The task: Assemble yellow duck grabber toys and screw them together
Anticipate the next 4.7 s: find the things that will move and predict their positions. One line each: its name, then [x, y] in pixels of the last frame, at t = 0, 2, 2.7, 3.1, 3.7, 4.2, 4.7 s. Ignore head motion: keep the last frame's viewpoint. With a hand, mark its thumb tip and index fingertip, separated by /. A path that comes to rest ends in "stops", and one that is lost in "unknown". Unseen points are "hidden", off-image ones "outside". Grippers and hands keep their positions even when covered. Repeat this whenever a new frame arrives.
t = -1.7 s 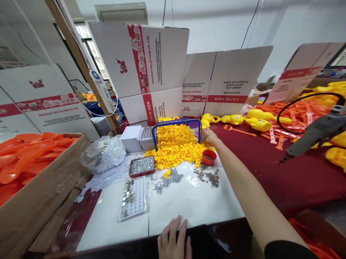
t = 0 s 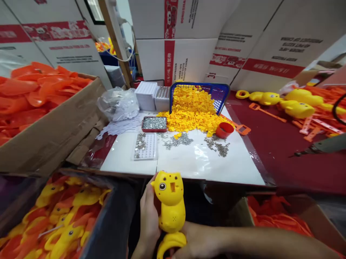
yellow duck grabber body: [172, 210] hidden [139, 228] [132, 225] [142, 227] [156, 218] [169, 184]
button cell batteries: hidden hidden hidden hidden [147, 194] [161, 190] [173, 163]
right hand: outside/[167, 255] [146, 195]/[142, 196] [147, 143]/[145, 146] [147, 141]/[144, 145] [148, 196]/[147, 198] [155, 193]/[150, 180] [176, 142]/[171, 139]

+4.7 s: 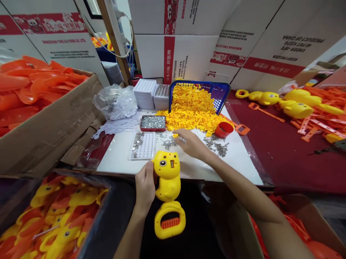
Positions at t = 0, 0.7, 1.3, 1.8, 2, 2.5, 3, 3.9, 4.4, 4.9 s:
yellow duck grabber body: [168, 186] [172, 182] [175, 184] [180, 187] [181, 186] [182, 186] [182, 183] [180, 185] [180, 183] [212, 187]
electric screwdriver: [340, 146] [340, 146] [340, 146] [340, 146] [340, 146] [340, 146] [340, 146] [340, 146] [340, 146] [332, 111]
small yellow battery cover: [175, 135] [183, 146] [193, 159] [184, 164] [188, 166] [185, 164] [185, 163] [186, 166] [183, 163] [214, 164]
left hand: [151, 161]/[153, 177] [158, 155]/[157, 173] [159, 157]/[160, 173] [177, 165]/[174, 153] [175, 167]/[177, 155] [178, 165]/[182, 160] [180, 166]/[180, 160] [179, 171]/[184, 165] [174, 170]/[179, 161] [207, 170]/[213, 164]
right hand: [175, 142]/[170, 138] [190, 163]/[192, 164] [192, 163]/[188, 161] [181, 175]/[171, 167] [193, 157]/[184, 154] [202, 144]/[200, 148] [187, 155]/[185, 158] [181, 165]/[188, 164] unknown

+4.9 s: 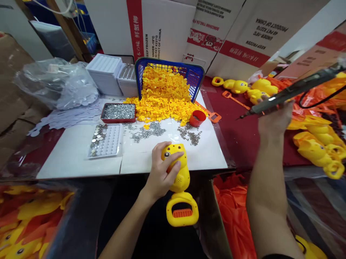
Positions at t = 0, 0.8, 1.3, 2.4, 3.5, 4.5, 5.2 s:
yellow duck grabber body: [180, 178] [185, 178] [184, 177] [184, 178] [185, 181] [181, 176] [162, 199]
electric screwdriver: [292, 91] [267, 132] [245, 130] [241, 144] [306, 131] outside outside
left hand: [177, 161]/[183, 155] [183, 157]/[188, 152] [183, 157]/[188, 152] [185, 159]/[190, 153] [186, 160]/[189, 154] [191, 171]/[176, 148] [170, 194]/[154, 169]
right hand: [292, 94]/[272, 109] [244, 118]/[236, 128] [231, 123]/[235, 128] [237, 138]/[240, 138] [238, 130]/[229, 127] unknown

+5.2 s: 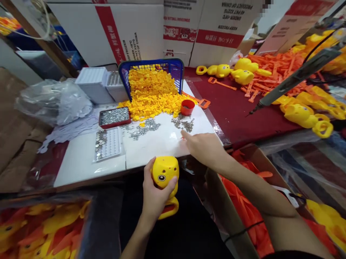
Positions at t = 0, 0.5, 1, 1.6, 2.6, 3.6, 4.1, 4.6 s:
yellow duck grabber body: [167, 181] [158, 184] [153, 193] [138, 194] [104, 199] [146, 158] [147, 155] [146, 155]
orange lower beak piece: [184, 140] [167, 139] [150, 157] [141, 166] [125, 176] [156, 123] stops
left hand: [173, 176]/[156, 159] [164, 177]/[147, 162] [149, 178]/[135, 166] [139, 180]/[128, 170] [131, 198]/[90, 190] outside outside outside
right hand: [189, 141]/[183, 136] [162, 139]/[162, 124] [146, 155]/[139, 141] [136, 169]/[132, 154] [125, 205]/[111, 168] [159, 131]/[144, 136] [158, 128]/[145, 131] [157, 129]/[146, 130]

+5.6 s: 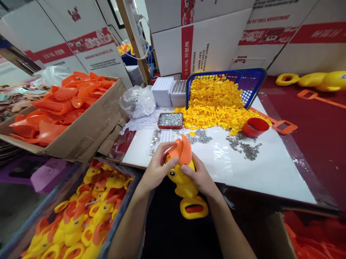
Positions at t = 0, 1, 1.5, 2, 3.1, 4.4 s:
orange lower beak piece: [186, 150] [192, 149] [189, 149] [190, 158] [204, 160] [203, 163]
orange upper beak piece: [174, 152] [177, 158] [172, 157] [174, 165] [164, 178] [168, 181]
left hand: [173, 157]/[173, 142] [182, 160]/[165, 147] [178, 156]/[163, 148] [183, 175]/[164, 155] [196, 198]/[171, 145] [194, 194]/[174, 147]
right hand: [179, 164]/[176, 153] [185, 160]/[178, 151] [183, 160]/[177, 154] [184, 173]/[176, 157] [199, 179]/[185, 166] [195, 182]/[187, 161]

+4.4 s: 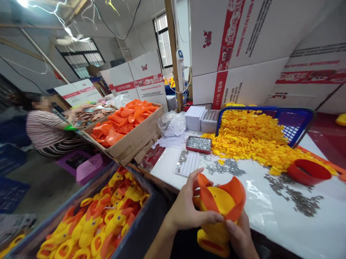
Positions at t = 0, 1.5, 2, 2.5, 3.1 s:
yellow duck grabber body: [216, 219] [251, 206] [255, 201] [256, 198] [256, 198]
orange lower beak piece: [236, 196] [339, 215] [310, 194] stops
orange upper beak piece: [207, 196] outside [330, 217] [326, 212] [326, 212]
left hand: [226, 226]/[203, 170] [310, 248]/outside [303, 243]/[322, 232] [215, 170]/[218, 175] [228, 168]/[231, 169]
right hand: [225, 216]/[215, 189] outside unknown

